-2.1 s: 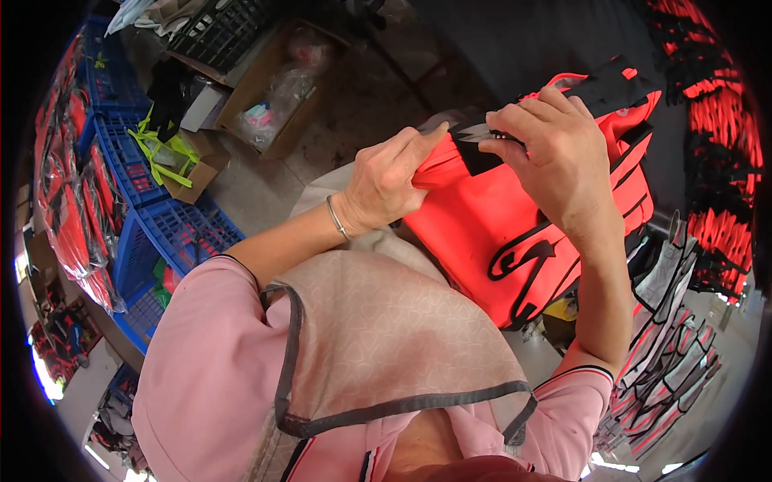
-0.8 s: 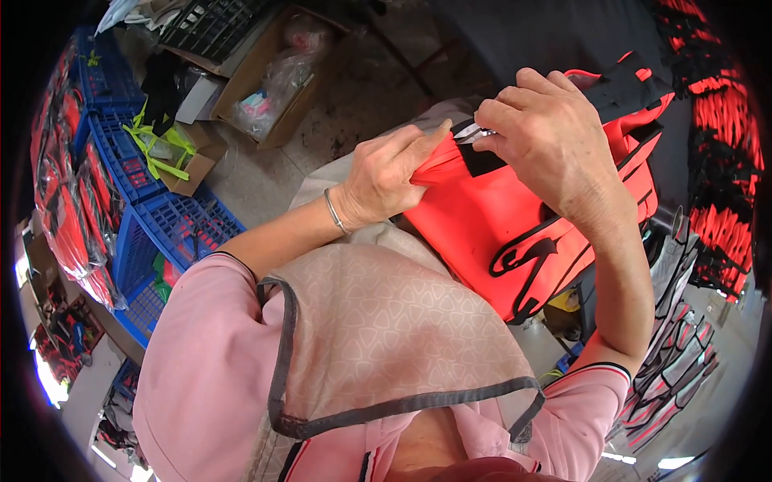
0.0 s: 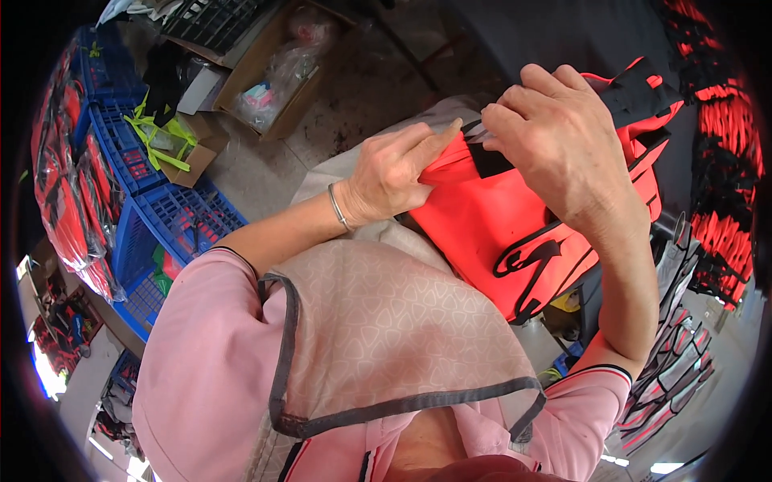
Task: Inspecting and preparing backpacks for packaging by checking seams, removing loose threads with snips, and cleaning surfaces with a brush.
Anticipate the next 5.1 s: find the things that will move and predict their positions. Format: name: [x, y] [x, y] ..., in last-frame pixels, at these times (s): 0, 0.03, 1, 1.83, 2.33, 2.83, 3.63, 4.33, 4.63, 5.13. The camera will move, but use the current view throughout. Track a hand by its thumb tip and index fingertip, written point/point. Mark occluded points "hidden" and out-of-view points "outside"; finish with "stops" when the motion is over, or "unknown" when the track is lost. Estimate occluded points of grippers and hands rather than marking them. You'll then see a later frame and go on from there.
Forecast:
neon red backpack: [521, 217] [521, 217] [543, 206] [509, 138] [499, 117] [500, 117] [489, 96] [536, 125] [528, 120] [521, 113]
thread snips with orange cord: [479, 133] [478, 133] [479, 183] [652, 222] [645, 213] stops
green and white toothbrush: hidden hidden hidden [643, 257] [635, 244] [664, 227] [668, 241] [648, 209] [625, 192] [616, 160]
left hand: [419, 173]/[459, 124] [420, 173]/[459, 123] [420, 167]/[453, 122] [354, 86]/[352, 53] [354, 59]/[352, 40] [362, 55]/[359, 37] outside [572, 180]/[603, 167] [560, 179]/[589, 168] [559, 180]/[589, 169]
right hand: [497, 141]/[514, 134] [496, 141]/[513, 134] [494, 175]/[480, 134] [650, 213]/[649, 213] [627, 256]/[629, 261] [674, 240]/[670, 240] [667, 257]/[668, 252] [645, 237]/[646, 231] [632, 223]/[633, 217] [624, 182]/[623, 182]

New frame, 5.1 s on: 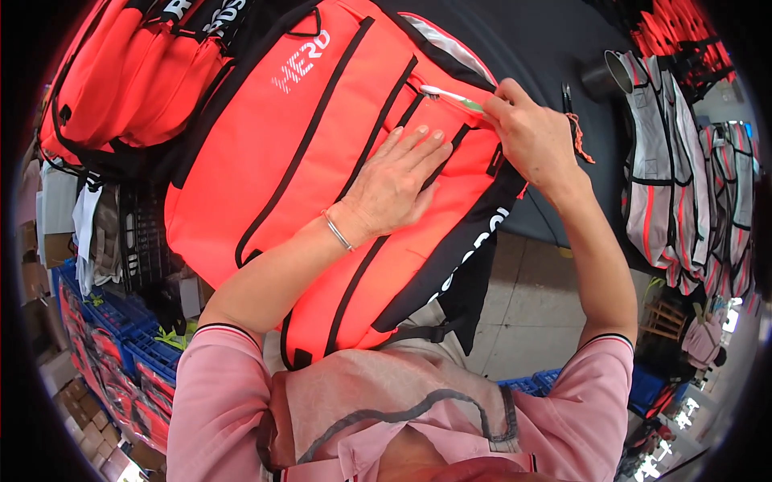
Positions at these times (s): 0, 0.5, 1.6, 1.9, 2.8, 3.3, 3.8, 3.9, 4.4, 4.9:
neon red backpack: [338, 175] [343, 180] [344, 178] [343, 176] [343, 178] [335, 176] [337, 179] [346, 177] [345, 178] [358, 180]
green and white toothbrush: [468, 104] [507, 145] [475, 122] [457, 112] [428, 51] [399, 67] [441, 95] [429, 80] [394, 53] [540, 138]
left hand: [432, 183]/[448, 144] [421, 178]/[443, 147] [408, 175]/[431, 152] [408, 176]/[431, 153] [329, 126]/[350, 87] [336, 129]/[356, 89] [334, 128]/[355, 89] [337, 127]/[359, 89] [338, 127]/[357, 90] [325, 119]/[338, 85]
right hand: [496, 113]/[498, 113] [539, 165]/[541, 162] [513, 146]/[513, 143] [498, 135]/[497, 132] [469, 77]/[470, 72] [434, 83]/[434, 78] [477, 107]/[469, 99] [466, 97]/[458, 87] [430, 68]/[426, 62] [584, 157]/[579, 148]

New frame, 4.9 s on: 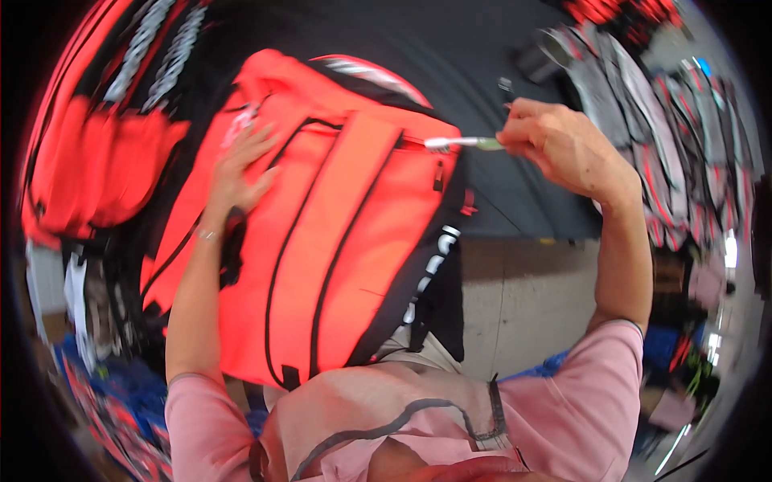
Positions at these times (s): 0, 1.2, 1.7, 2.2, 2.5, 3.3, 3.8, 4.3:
neon red backpack: [314, 223] [291, 224] [256, 52] [281, 152] [316, 211] [180, 57] hidden [78, 101]
green and white toothbrush: [476, 142] [566, 165] stops
left hand: [271, 171]/[275, 136] [185, 184]/[186, 172] unknown
right hand: [524, 150]/[517, 142] [400, 232]/[402, 237] unknown

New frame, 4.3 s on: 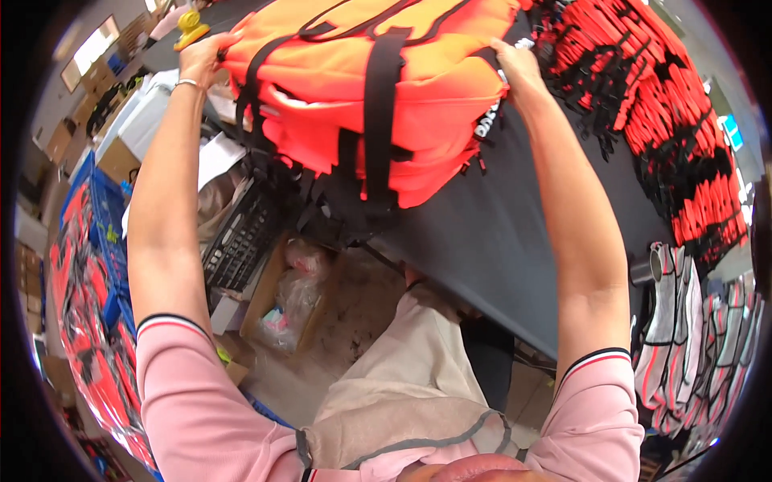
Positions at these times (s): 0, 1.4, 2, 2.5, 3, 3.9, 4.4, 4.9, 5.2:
neon red backpack: [374, 48] [381, 4] stops
pale pink inside-out backpack: [690, 337] [684, 347] [692, 353] [712, 357] [701, 385] [684, 438] [696, 349] [630, 253] [530, 235]
right hand: [486, 42]/[489, 54] [667, 358]/[664, 367] [689, 365]/[686, 368] [717, 394]/[714, 397] unknown

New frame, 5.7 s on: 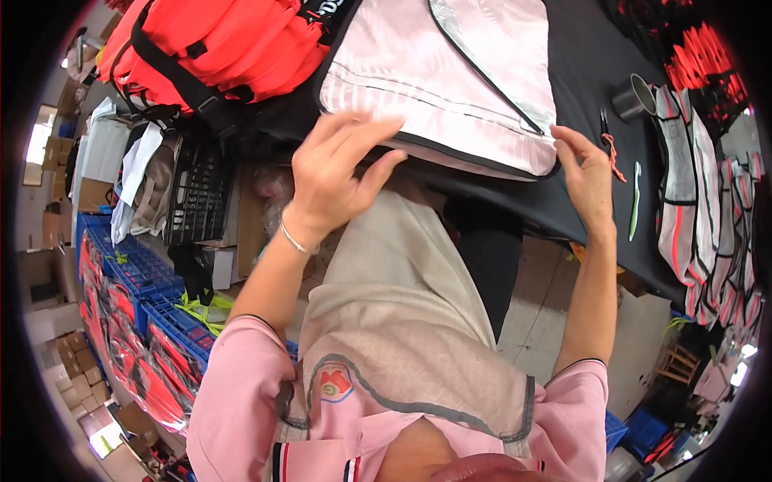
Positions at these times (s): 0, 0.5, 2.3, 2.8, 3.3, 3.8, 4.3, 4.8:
pale pink inside-out backpack: [444, 78] [458, 65] [490, 82] [502, 102] [449, 100] [476, 142] [456, 110] [436, 101]
left hand: [393, 157]/[397, 124] [393, 147]/[410, 123] [530, 105]/[502, 75] [510, 142]/[507, 111] outside [489, 129]/[484, 89] [368, 155]/[329, 122] [299, 128]/[287, 111]
right hand: [559, 142]/[553, 128] [629, 155]/[628, 149] [537, 114]/[521, 162] [523, 164]/[520, 201] [482, 240]/[499, 255] [528, 198]/[576, 148] [421, 152]/[414, 145] [425, 107]/[438, 97]

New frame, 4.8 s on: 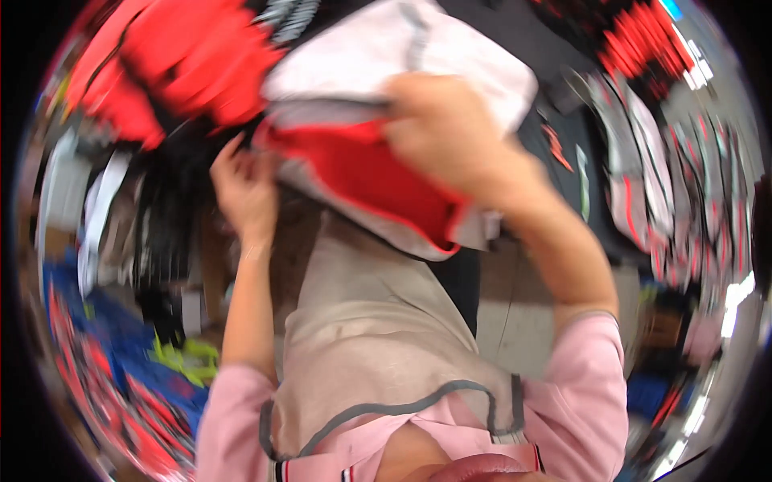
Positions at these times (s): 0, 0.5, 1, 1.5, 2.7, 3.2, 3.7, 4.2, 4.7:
thread snips with orange cord: [545, 127] [550, 122] [551, 146] hidden [377, 197] [380, 182] [399, 160] [414, 213] [418, 215]
pale pink inside-out backpack: [392, 120] [403, 130] [403, 145] [401, 148] hidden [408, 169] [419, 177] stops
left hand: [261, 157]/[248, 141] [242, 170]/[253, 162] [273, 169]/[280, 166] [314, 169]/[313, 156] unknown
right hand: [387, 126]/[398, 116] [556, 121]/[553, 123] [547, 126]/[547, 124] [407, 137]/[394, 115] [390, 206]/[394, 190] [380, 191]/[388, 177] [401, 171]/[406, 165] [421, 227]/[431, 210] [424, 226]/[435, 212]

